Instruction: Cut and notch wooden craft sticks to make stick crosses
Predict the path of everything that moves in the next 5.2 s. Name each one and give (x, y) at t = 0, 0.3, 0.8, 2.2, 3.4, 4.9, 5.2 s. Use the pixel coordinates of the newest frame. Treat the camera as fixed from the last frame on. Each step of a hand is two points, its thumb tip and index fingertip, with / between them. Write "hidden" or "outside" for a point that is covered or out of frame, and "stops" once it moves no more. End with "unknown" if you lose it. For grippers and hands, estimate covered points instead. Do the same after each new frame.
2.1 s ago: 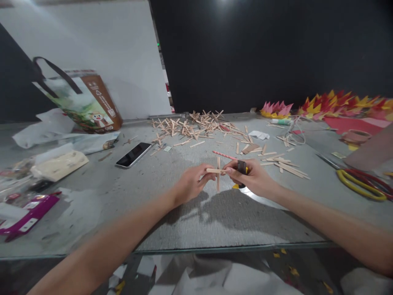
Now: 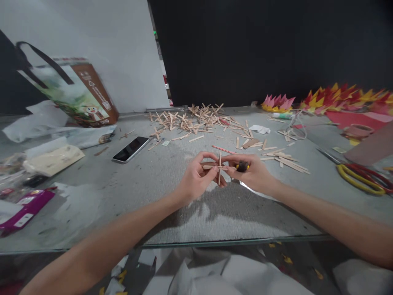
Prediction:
left hand: (223, 166)/(218, 162) (223, 166)/(218, 162) (222, 167)/(220, 155) (226, 172)/(220, 154) (227, 177)/(223, 176) (219, 162)/(213, 167) (218, 159)/(217, 159)
right hand: (222, 168)/(218, 165) (222, 167)/(218, 164) (223, 166)/(218, 163) (225, 162)/(225, 163) (226, 164)/(226, 170) (224, 166)/(227, 175) (223, 166)/(226, 176)

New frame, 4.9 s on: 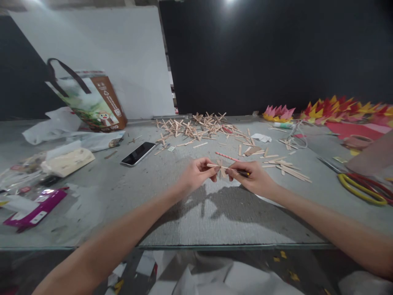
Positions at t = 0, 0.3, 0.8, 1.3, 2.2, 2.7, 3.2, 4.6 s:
yellow and black utility knife: (243, 173) (243, 173) (243, 174) (244, 173) (241, 176) (241, 177) (240, 181) (243, 177)
left hand: (223, 167)/(217, 172) (222, 164)/(221, 165) (223, 166)/(223, 163) (220, 164)/(222, 166) (219, 162)/(212, 157) (224, 166)/(217, 163) (223, 167)/(223, 176) (221, 174)/(223, 162)
right hand: (227, 171)/(230, 181) (227, 171)/(230, 182) (226, 170)/(229, 183) (227, 169)/(229, 182) (229, 170)/(228, 176) (235, 174)/(223, 167) (240, 176)/(224, 168) (231, 179)/(218, 168)

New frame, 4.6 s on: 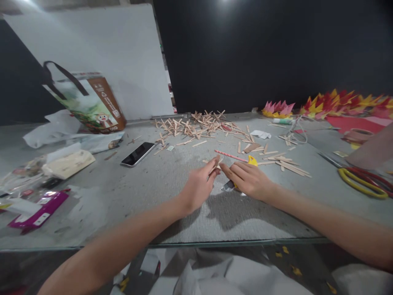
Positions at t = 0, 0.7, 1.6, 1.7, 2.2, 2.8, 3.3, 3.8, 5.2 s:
left hand: (220, 171)/(222, 159) (219, 172)/(225, 161) (221, 167)/(217, 158) (225, 169)/(215, 156) (224, 167)/(212, 160) (224, 167)/(213, 160) (224, 168)/(211, 164) (225, 169)/(210, 165) (223, 169)/(213, 158)
right hand: (230, 176)/(217, 166) (230, 177)/(220, 169) (240, 170)/(225, 162) (241, 170)/(224, 162) (238, 171)/(223, 164) (235, 171)/(222, 165) (234, 172)/(222, 167) (235, 173)/(223, 169) (232, 176)/(230, 177)

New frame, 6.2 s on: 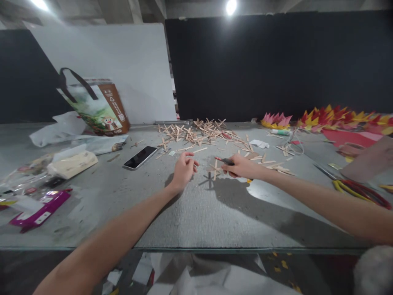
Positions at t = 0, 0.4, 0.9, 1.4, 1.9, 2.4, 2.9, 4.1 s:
wooden stick cross: (216, 170) (211, 130) (212, 130) hidden hidden hidden hidden hidden
yellow and black utility knife: (230, 162) (226, 133) (221, 135) (216, 141) (226, 155) (211, 145) (208, 149) (212, 152)
wooden craft stick: hidden hidden hidden hidden (205, 160) (211, 175) (211, 173) (206, 168)
wooden craft stick: (200, 150) (200, 150) (200, 150) (200, 150) (200, 150) (200, 150) hidden (207, 163)
left hand: (194, 161)/(193, 156) (192, 161)/(192, 156) (193, 160)/(194, 157) (194, 160)/(195, 158) (198, 158)/(197, 156) (207, 170)/(206, 171) (208, 174)/(204, 176) (200, 161)/(197, 171)
right hand: (220, 167)/(228, 174) (211, 133)/(219, 140) (215, 141)/(220, 142) (210, 146)/(214, 145) (211, 162)/(218, 161) (206, 149)/(207, 150) (205, 152)/(207, 153) (205, 157)/(212, 159)

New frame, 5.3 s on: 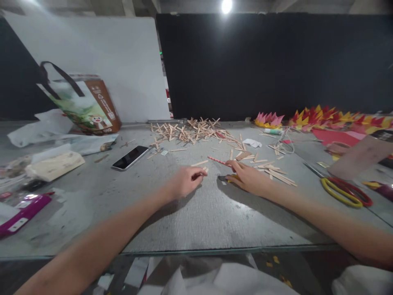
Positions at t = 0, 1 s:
yellow and black utility knife: (232, 179) (240, 180)
wooden craft stick: (204, 171) (206, 191)
left hand: (203, 177)/(207, 177) (210, 191)/(213, 184)
right hand: (227, 177)/(225, 166) (235, 168)/(236, 172)

